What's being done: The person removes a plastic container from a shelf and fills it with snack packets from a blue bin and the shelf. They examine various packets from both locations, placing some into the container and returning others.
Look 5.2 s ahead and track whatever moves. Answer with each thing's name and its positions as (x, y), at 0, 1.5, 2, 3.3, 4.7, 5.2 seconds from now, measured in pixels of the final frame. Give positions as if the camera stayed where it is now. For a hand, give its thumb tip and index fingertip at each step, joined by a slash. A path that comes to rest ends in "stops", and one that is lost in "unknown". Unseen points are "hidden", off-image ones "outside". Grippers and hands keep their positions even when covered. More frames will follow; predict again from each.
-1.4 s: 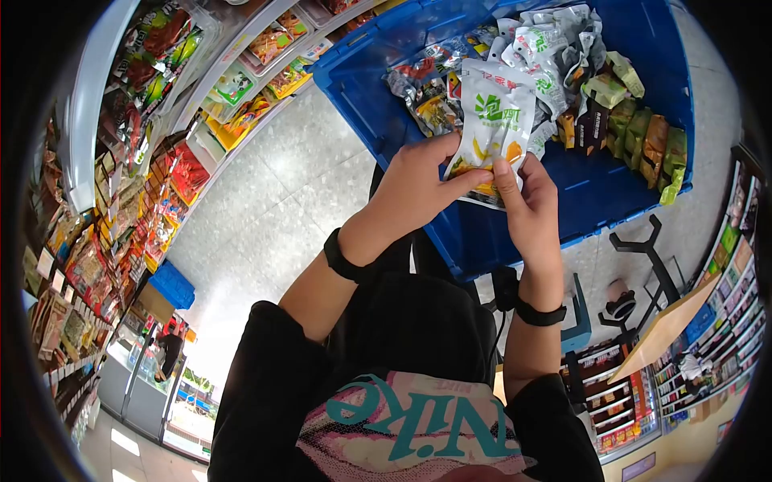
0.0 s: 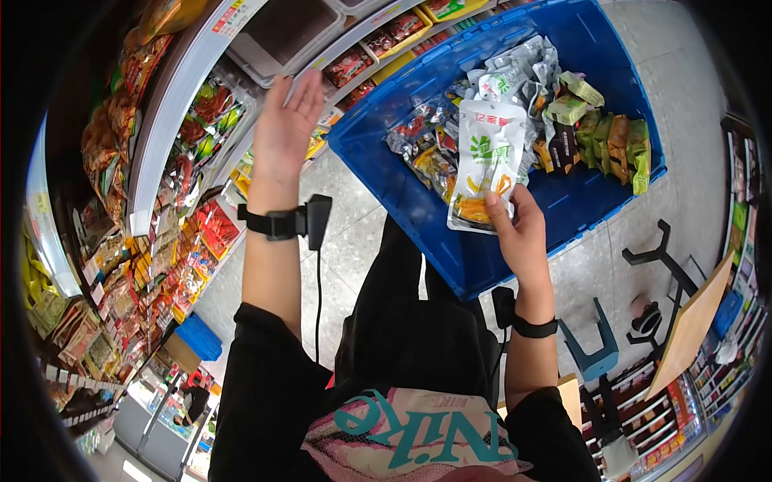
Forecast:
clear plastic container: (285, 31) (325, 109) (469, 153) (440, 154) (501, 194) (514, 186)
white pickled pepper snack packet: (486, 165) (519, 171) (483, 201) (417, 142) (461, 179) (478, 164)
white pickled pepper snack packet: hidden hidden hidden (487, 149) (494, 192) (511, 177)
left hand: (277, 78)/(295, 72) (300, 184)/(321, 151) (409, 209)/(414, 190) (373, 208)/(391, 216) (433, 226)/(440, 212) (446, 219)/(451, 206)
right hand: (490, 196)/(495, 202) (523, 192)/(520, 193) (495, 229)/(496, 221) (458, 180)/(466, 153) (517, 191)/(536, 168) (484, 220)/(496, 189)

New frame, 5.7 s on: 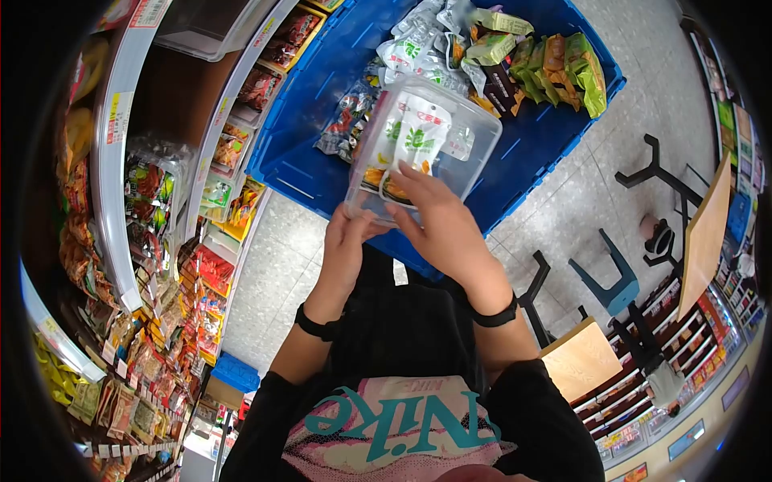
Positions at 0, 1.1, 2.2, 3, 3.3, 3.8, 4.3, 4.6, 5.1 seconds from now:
clear plastic container: (423, 153) (352, 147) (386, 146) (364, 144) (348, 141) (349, 142) (352, 143) (369, 147) (380, 152)
white pickled pepper snack packet: (386, 145) (315, 143) hidden hidden hidden hidden hidden hidden hidden
white pickled pepper snack packet: (415, 146) (348, 145) hidden (368, 144) (355, 141) (357, 142) (363, 145) (378, 149) hidden
white pickled pepper snack packet: hidden (431, 94) (368, 141) (342, 140) (325, 139) (324, 139) (328, 141) (344, 144) (360, 150)
white pickled pepper snack packet: hidden (402, 52) (402, 52) (402, 52) (397, 53) (408, 64) (486, 85) (453, 113) (388, 151)
left hand: (363, 211)/(370, 194) (306, 211)/(320, 203) (341, 206)/(352, 192) (317, 205)/(327, 190) (305, 202)/(316, 186) (303, 203)/(314, 187) (310, 206)/(319, 191) (326, 207)/(333, 191) (344, 211)/(352, 196)
right hand: (396, 207)/(400, 178) (455, 111)/(462, 101) (382, 197)/(385, 160) (421, 77)/(418, 67) (401, 81)/(398, 63) (430, 93)/(428, 70) (536, 77)/(532, 77) (505, 88)/(500, 85) (409, 124)/(425, 106)

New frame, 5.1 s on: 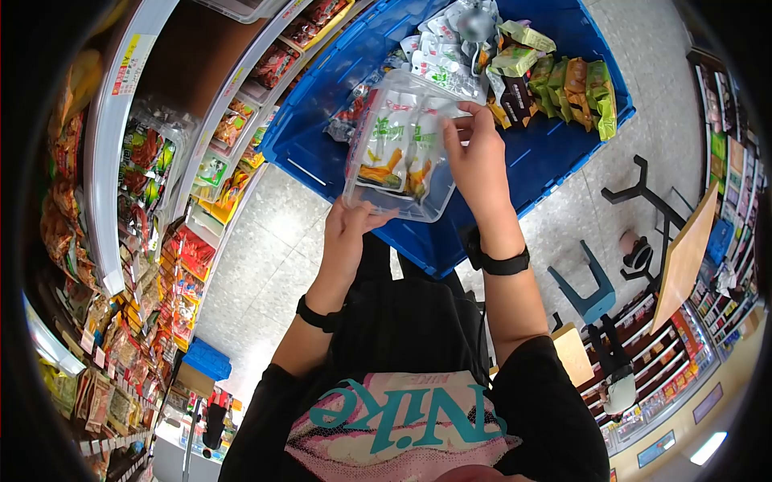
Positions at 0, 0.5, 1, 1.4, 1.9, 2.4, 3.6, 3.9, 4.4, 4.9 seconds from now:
clear plastic container: (408, 146) (409, 140) (417, 145) (411, 137) (413, 140) (405, 134) (380, 130) (383, 130) (394, 133) (410, 152)
white pickled pepper snack packet: (387, 141) (383, 134) (394, 135) (381, 129) (384, 135) (375, 126) (351, 127) (354, 126) (361, 129) (390, 145)
white pickled pepper snack packet: (425, 147) (414, 139) (423, 137) (423, 143) (415, 135) (413, 129) (384, 131) (387, 133) (401, 112) hidden
white pickled pepper snack packet: hidden hidden hidden hidden (459, 126) (459, 126) (481, 127) (518, 127) (429, 144) (434, 165)
left hand: (366, 202)/(371, 187) (360, 197)/(362, 182) (369, 201)/(374, 186) (360, 193)/(365, 176) (366, 195)/(369, 185) (355, 194)/(361, 180) (335, 190)/(341, 172) (338, 190)/(342, 173) (346, 190)/(352, 175) (361, 200)/(367, 186)
right hand: (445, 123)/(461, 108) (413, 162)/(420, 147) (408, 154)/(436, 136) (432, 152)/(440, 137) (421, 158)/(418, 121) (390, 177)/(397, 143) (472, 148)/(486, 141) (538, 159)/(541, 145) (470, 155)/(473, 138) (472, 134)/(474, 125)

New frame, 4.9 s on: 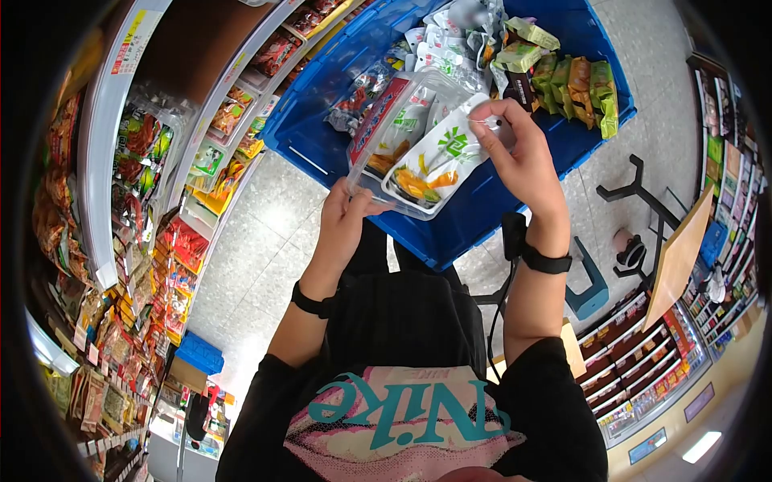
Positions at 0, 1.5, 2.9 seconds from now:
clear plastic container: (416, 142) (425, 141) (359, 150)
white pickled pepper snack packet: hidden (437, 131) (390, 138)
white pickled pepper snack packet: (442, 157) (404, 135) (338, 148)
left hand: (366, 190)/(371, 176) (366, 190)/(374, 180) (324, 228)/(297, 157)
right hand: (482, 126)/(484, 117) (414, 176)/(414, 149) (430, 180)/(432, 154)

